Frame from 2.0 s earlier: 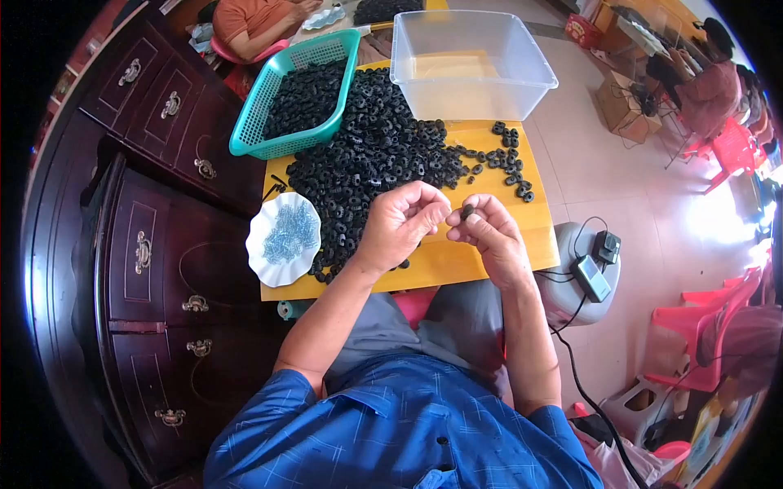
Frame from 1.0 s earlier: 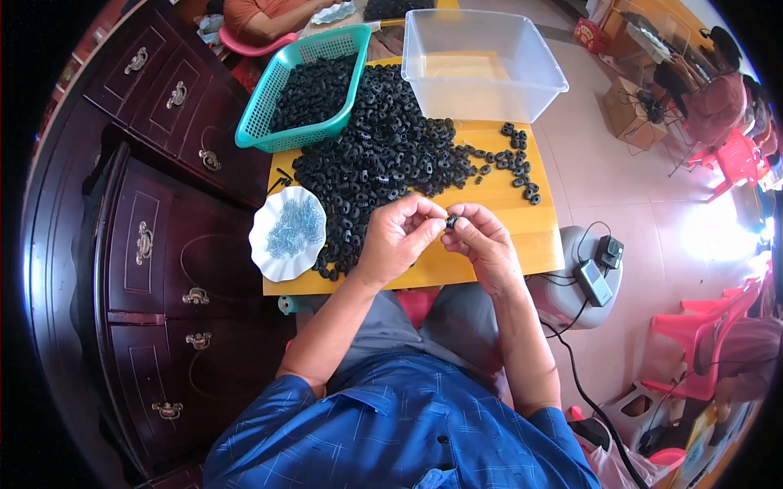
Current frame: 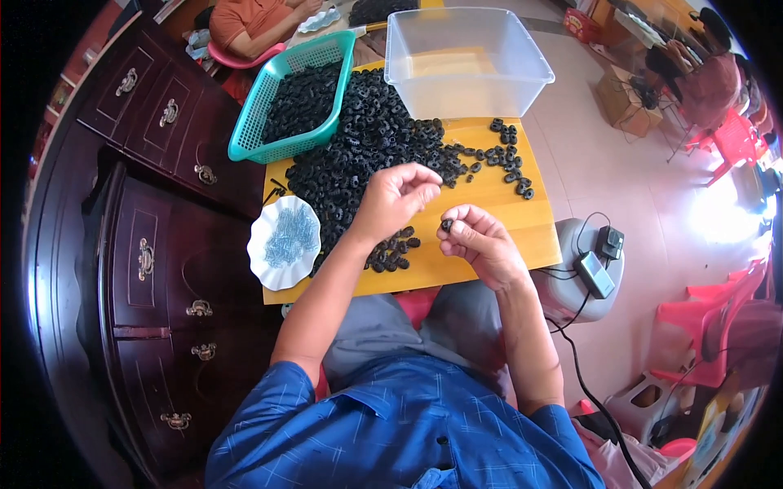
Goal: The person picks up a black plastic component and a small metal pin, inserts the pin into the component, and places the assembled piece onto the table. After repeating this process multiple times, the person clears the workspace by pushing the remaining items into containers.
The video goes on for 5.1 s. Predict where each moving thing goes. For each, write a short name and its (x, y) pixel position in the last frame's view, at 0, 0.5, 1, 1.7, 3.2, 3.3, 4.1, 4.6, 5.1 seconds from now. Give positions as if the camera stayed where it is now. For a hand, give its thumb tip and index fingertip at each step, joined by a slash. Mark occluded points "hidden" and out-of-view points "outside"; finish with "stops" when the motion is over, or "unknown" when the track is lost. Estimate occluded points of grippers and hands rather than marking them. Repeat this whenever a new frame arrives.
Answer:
left hand: (437, 190)/(438, 184) (451, 149)/(451, 147) (446, 188)/(448, 185) (424, 214)/(429, 212) (428, 230)/(428, 230) (427, 233)/(425, 232) (441, 231)/(443, 203) (443, 228)/(448, 207) (447, 229)/(452, 213)
right hand: (458, 224)/(449, 219) (456, 220)/(450, 217) (443, 231)/(436, 227) (447, 226)/(441, 222) (442, 234)/(443, 228) (438, 238)/(440, 234) (455, 216)/(445, 219) stops

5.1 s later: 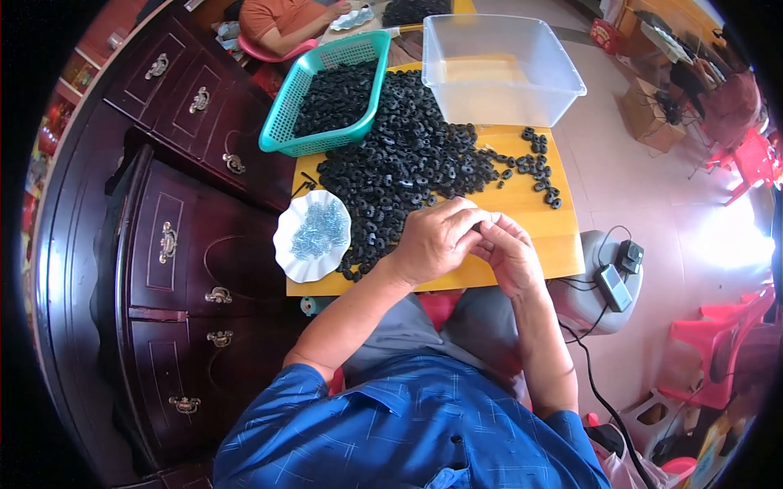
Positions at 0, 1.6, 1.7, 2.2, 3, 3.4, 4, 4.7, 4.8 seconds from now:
black plastic ring component: hidden hidden hidden hidden (507, 176) (507, 189) (507, 209) (501, 217) (500, 216)
left hand: (479, 232)/(485, 216) (466, 183)/(464, 181) (465, 180)/(464, 178) (497, 157)/(495, 154) (500, 181)/(502, 178) (484, 223)/(489, 216) (476, 227)/(479, 222) (479, 139)/(479, 137) (480, 139)/(480, 137)
right hand: (489, 221)/(482, 223) (473, 233)/(473, 233) (473, 233)/(473, 232) (476, 232)/(478, 231) (513, 204)/(501, 206) (497, 217)/(486, 220) (517, 206)/(504, 204) (495, 213)/(485, 217) (494, 213)/(485, 216)

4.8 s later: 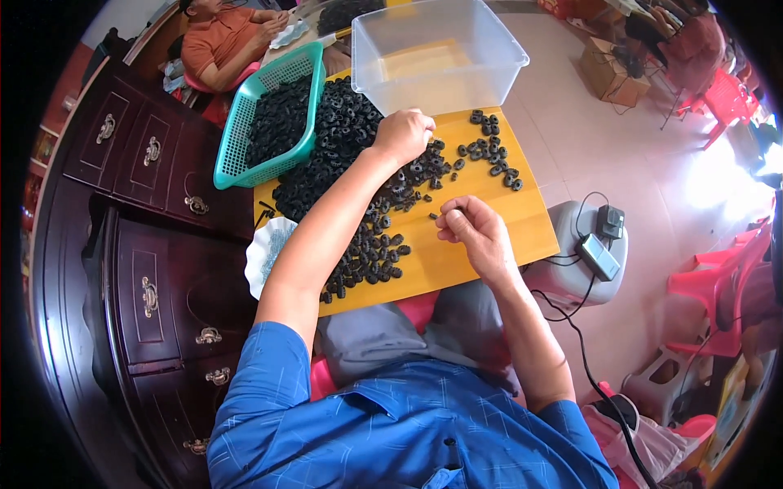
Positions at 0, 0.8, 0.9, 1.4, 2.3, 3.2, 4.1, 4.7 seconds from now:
black plastic ring component: (459, 211) (461, 207) (456, 208) (439, 218) (457, 207) (455, 208) (437, 231) (444, 213)
left hand: (431, 132)/(431, 130) (416, 163)/(413, 161) (412, 184)/(411, 181) (420, 211)/(425, 207) (419, 206)/(425, 189) (431, 208)/(434, 202) (427, 231)/(426, 230) (443, 227)/(441, 197)
right hand: (451, 210)/(443, 214) (457, 210)/(452, 202) (453, 214)/(448, 205) (444, 220)/(440, 213) (461, 209)/(454, 202) (459, 210)/(453, 202) (440, 231)/(438, 228) (454, 212)/(445, 211)

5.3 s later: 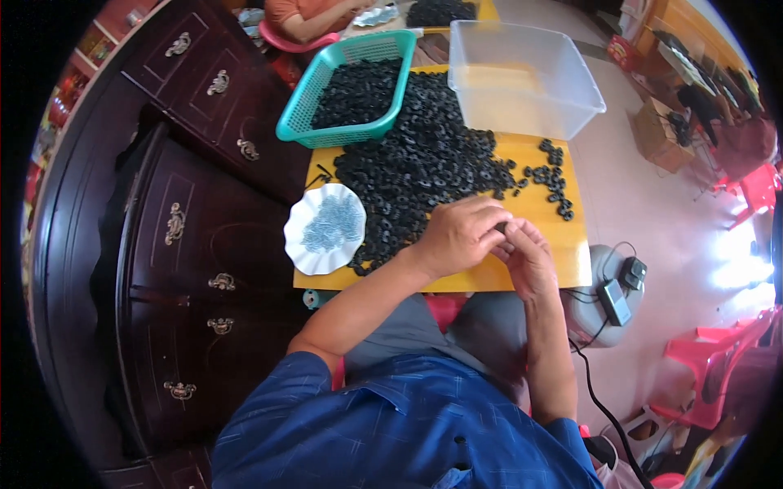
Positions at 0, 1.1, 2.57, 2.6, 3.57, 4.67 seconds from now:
left hand: (500, 233)/(504, 216) (372, 118)/(376, 109) (493, 153)/(502, 151) (493, 150)/(502, 149) (495, 172)/(502, 174) (516, 197)/(518, 194)
right hand: (511, 225)/(506, 225) (497, 234)/(493, 232) stops

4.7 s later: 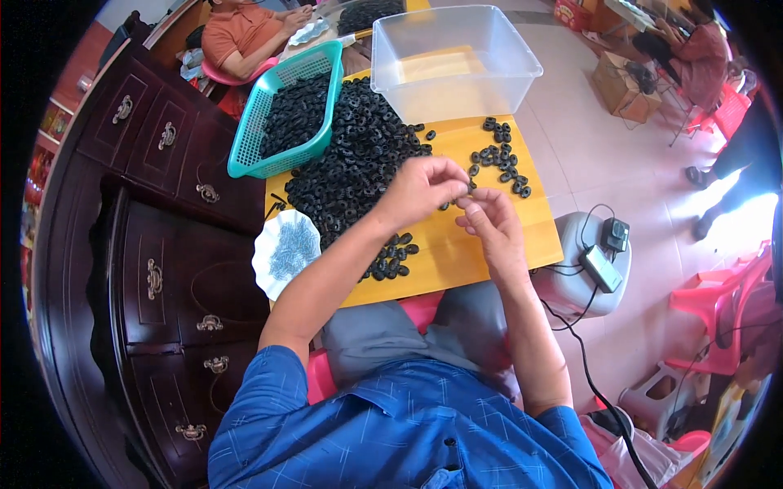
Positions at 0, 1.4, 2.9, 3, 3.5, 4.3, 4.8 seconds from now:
black plastic ring component: (469, 191) (470, 208) (498, 195) (498, 195) (495, 195) (483, 200) (476, 202)
left hand: (462, 187)/(465, 183) (439, 158)/(436, 156) (430, 204)/(432, 195) (436, 209)/(438, 201) (438, 208)/(437, 200) (435, 209)/(435, 203) (431, 204)/(431, 201)
right hand: (469, 206)/(470, 197) (475, 206)/(471, 199) (506, 196)/(498, 191) (509, 195)/(501, 191) (507, 195)/(498, 192) (495, 199)/(488, 197) unknown

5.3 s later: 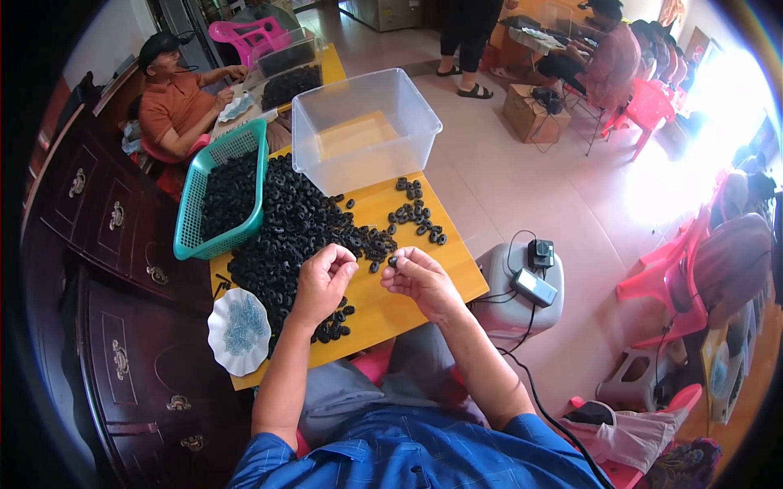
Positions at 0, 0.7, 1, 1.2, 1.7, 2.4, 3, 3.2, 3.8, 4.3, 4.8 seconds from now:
black plastic ring component: (393, 262) (371, 281) (373, 283) (377, 279) (375, 286) (363, 296) (376, 271) (374, 276) (378, 277) (348, 265) (202, 204)
left hand: (354, 264)/(350, 265) (363, 278)/(361, 277) (362, 279)/(361, 279) (365, 277)/(365, 276) (365, 284)/(365, 284) (357, 292)/(355, 293) (372, 288)/(373, 257) (371, 283)/(374, 264) (380, 284)/(378, 265) (346, 273)/(342, 253) (199, 214)/(195, 195)
right hand: (402, 257)/(396, 257) (380, 277)/(376, 276) (380, 279)/(376, 275) (386, 277)/(381, 271) (381, 285)/(382, 278) (367, 293)/(370, 291) (380, 273)/(373, 273) (380, 276)/(374, 278) (385, 274)/(380, 278) (383, 271)/(374, 269) (431, 111)/(441, 101)

